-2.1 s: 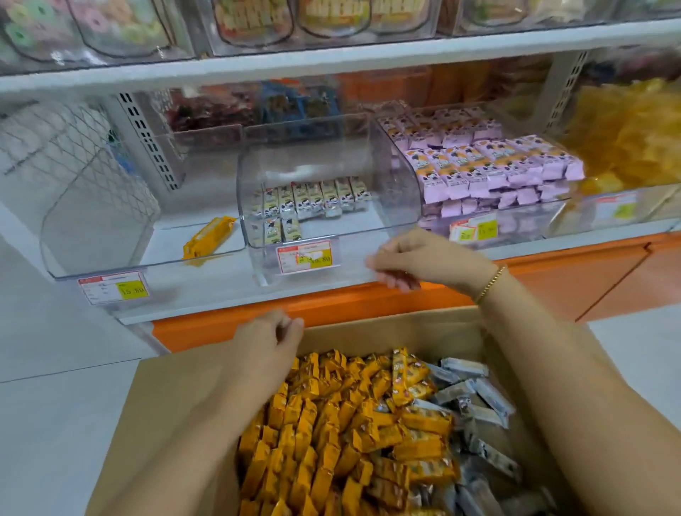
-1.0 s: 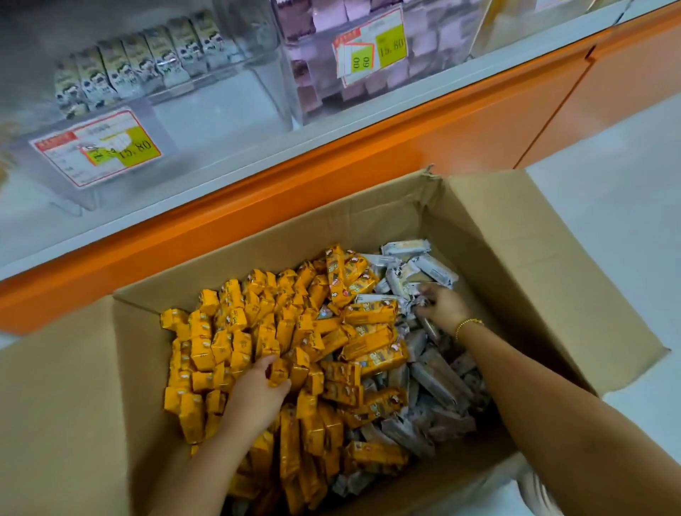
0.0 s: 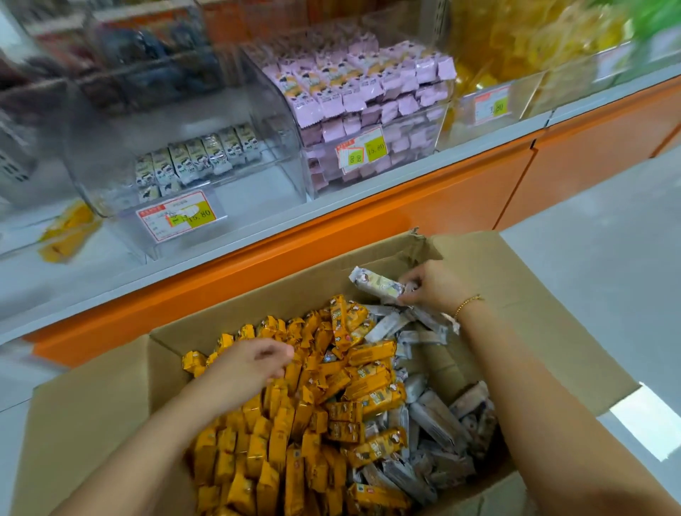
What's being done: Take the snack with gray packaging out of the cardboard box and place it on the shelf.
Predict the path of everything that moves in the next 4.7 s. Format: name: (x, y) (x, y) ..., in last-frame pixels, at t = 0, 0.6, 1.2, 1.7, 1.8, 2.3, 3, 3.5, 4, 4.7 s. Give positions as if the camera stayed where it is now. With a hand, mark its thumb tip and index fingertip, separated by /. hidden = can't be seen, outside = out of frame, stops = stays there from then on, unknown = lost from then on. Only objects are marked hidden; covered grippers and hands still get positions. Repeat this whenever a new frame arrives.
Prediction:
gray snack packet: (378, 284) (151, 384) (111, 366) (140, 297) (148, 287) (108, 133) (172, 184) stops
gray snack packet: (431, 314) (299, 335) (195, 361) (158, 251) (166, 247) (128, 116) (193, 176) stops
gray snack packet: hidden hidden hidden hidden hidden hidden hidden hidden (428, 400) (288, 295)
left hand: (293, 349)/(298, 348) (173, 396)/(215, 373) (157, 367)/(179, 350) (169, 279)/(179, 259) (163, 268)/(173, 249) (81, 241)/(60, 212) (100, 273)/(53, 216) (265, 339)/(258, 359) (324, 441)/(306, 418) (288, 320)/(341, 345)
right hand: (399, 300)/(403, 295) (219, 293)/(264, 283) (163, 287)/(186, 300) (207, 258)/(185, 251) (209, 262)/(187, 243) (142, 171)/(175, 155) (188, 166)/(205, 180) (344, 291)/(364, 300) (427, 424)/(428, 387) (297, 326)/(290, 258)

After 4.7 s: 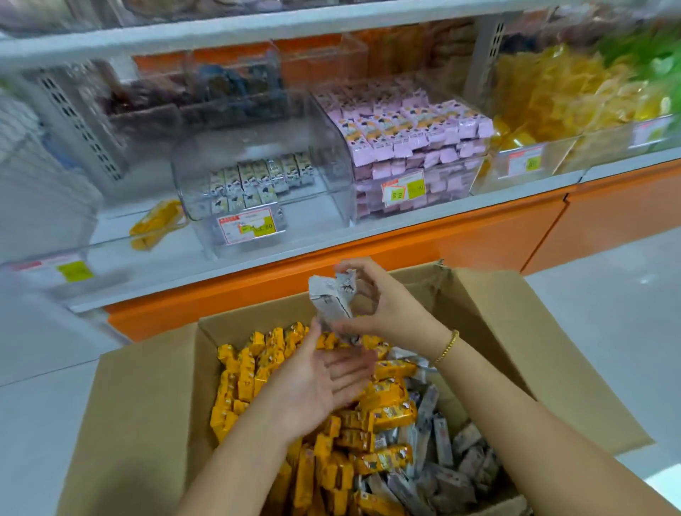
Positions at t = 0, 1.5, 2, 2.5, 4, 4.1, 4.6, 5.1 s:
gray snack packet: (329, 302) (260, 306) (246, 275) (225, 250) (287, 200) (289, 201) (281, 201) (281, 201)
gray snack packet: (346, 289) (291, 312) (312, 224) (247, 236) (303, 206) (305, 207) (299, 199) (299, 199)
left hand: (324, 324)/(365, 352) (275, 281)/(284, 269) (238, 245)/(249, 243) (232, 229)/(231, 231) (217, 233)/(195, 187) (217, 233)/(196, 188) (277, 278)/(259, 309) (366, 433)/(355, 406)
right hand: (333, 329)/(334, 272) (298, 294)/(254, 260) (313, 249)/(315, 215) (214, 268)/(226, 189) (280, 209)/(269, 182) (284, 210)/(294, 183) (309, 224)/(340, 233) (455, 424)/(459, 416)

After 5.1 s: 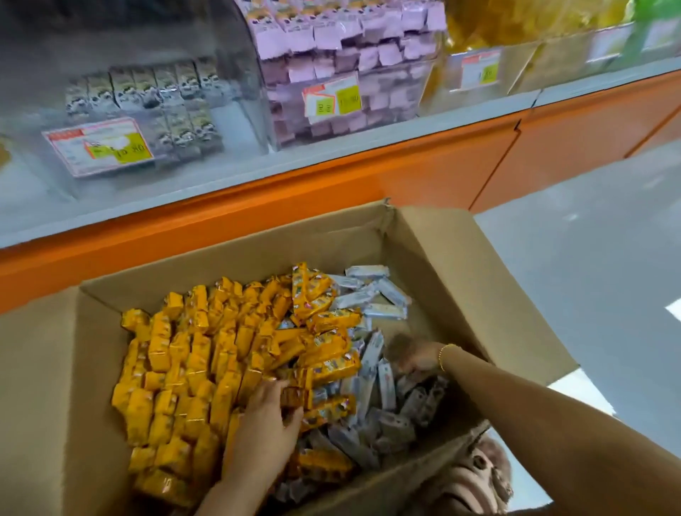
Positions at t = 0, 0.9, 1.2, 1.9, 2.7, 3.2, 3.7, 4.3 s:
gray snack packet: (410, 378) (406, 296) (438, 272) (416, 253) outside (188, 57) (204, 107) (241, 107)
gray snack packet: hidden (378, 352) (384, 343) (347, 229) outside (176, 62) (192, 116) (222, 116)
left hand: (304, 397)/(292, 370) (383, 359)/(376, 352) (387, 350)/(379, 353) (346, 251)/(358, 227) (165, 88)/(149, 19) (200, 117)/(211, 128) (194, 124)/(204, 97) (230, 123)/(241, 86)
right hand: (401, 373)/(406, 364) (418, 291)/(408, 276) (455, 278)/(444, 260) (445, 247)/(438, 228) (132, 30)/outside (187, 70)/(200, 41) (204, 74)/(214, 79) (257, 60)/(244, 54)

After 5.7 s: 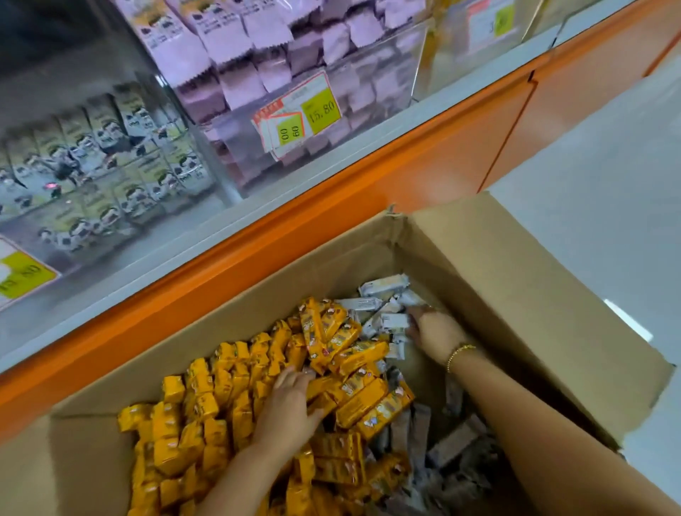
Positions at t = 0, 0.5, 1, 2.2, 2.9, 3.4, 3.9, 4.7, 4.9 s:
bunch of gray snack packets: (410, 317) (416, 359) (338, 283) (54, 37) (136, 112) (130, 106) (161, 114) (151, 111) (154, 111)
left hand: (326, 398)/(315, 360) (326, 399)/(322, 374) (358, 354)/(350, 325) (50, 31)/(71, 55) (145, 124)/(141, 90) (136, 113)/(144, 86) (155, 118)/(138, 83) (145, 107)/(141, 99) (145, 100)/(128, 106)
right hand: (409, 324)/(402, 307) (421, 372)/(426, 334) (318, 333)/(320, 283) (25, 51)/(41, 25) (116, 77)/(122, 87) (103, 85)/(115, 92) (134, 139)/(146, 139) (132, 140)/(150, 145) (129, 141)/(149, 147)

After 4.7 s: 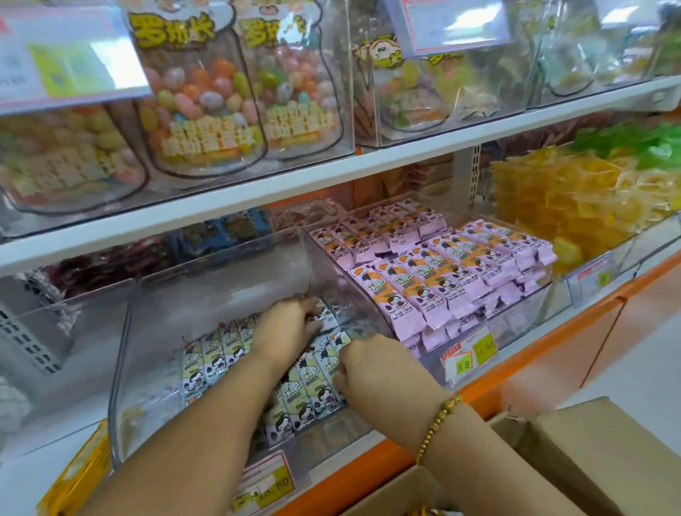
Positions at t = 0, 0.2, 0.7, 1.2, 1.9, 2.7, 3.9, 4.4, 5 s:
left hand: (324, 318)/(318, 310) (324, 313)/(311, 316) (295, 327)/(290, 343) (143, 454)/(134, 411) (144, 456)/(118, 411) outside outside outside outside
right hand: (342, 359)/(345, 358) (341, 359)/(346, 360) (335, 366)/(349, 375) (190, 428)/(232, 430) (196, 341)/(196, 316) outside outside outside outside

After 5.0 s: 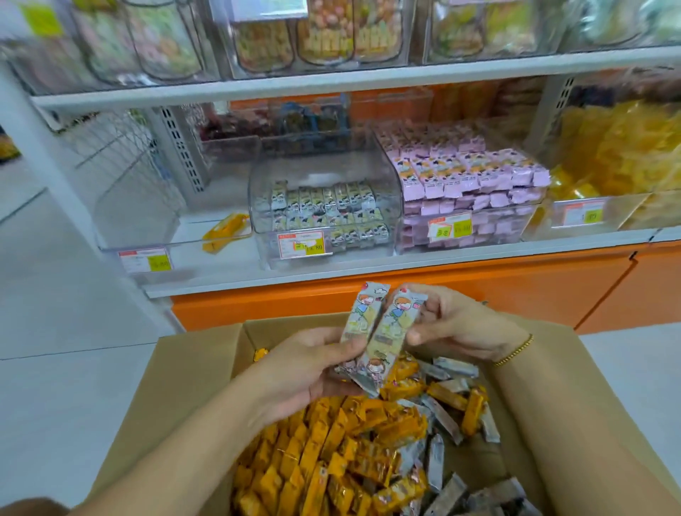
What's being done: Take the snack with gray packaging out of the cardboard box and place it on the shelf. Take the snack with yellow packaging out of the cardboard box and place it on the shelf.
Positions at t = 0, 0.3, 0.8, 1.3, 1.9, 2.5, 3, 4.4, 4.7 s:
pair of gray snack packets: (377, 335) (330, 268) (291, 172) (294, 185) (296, 192) stops
bunch of yellow snack packets: hidden hidden hidden hidden hidden (351, 398) (338, 345) (179, 200) (166, 215)
left hand: (364, 341)/(379, 339) (334, 283)/(339, 273) (301, 198)/(287, 176) (287, 219)/(299, 207) (282, 360)/(280, 356) (235, 395)/(231, 364) (238, 375)/(233, 357) (127, 240)/(141, 229) (126, 233)/(137, 235)
right hand: (404, 345)/(377, 309) (354, 269)/(360, 250) (283, 184)/(296, 177) (295, 178)/(306, 185) (342, 343)/(349, 341) (353, 426)/(348, 379) (347, 364)/(342, 327) (176, 203)/(197, 189) (159, 205)/(185, 210)

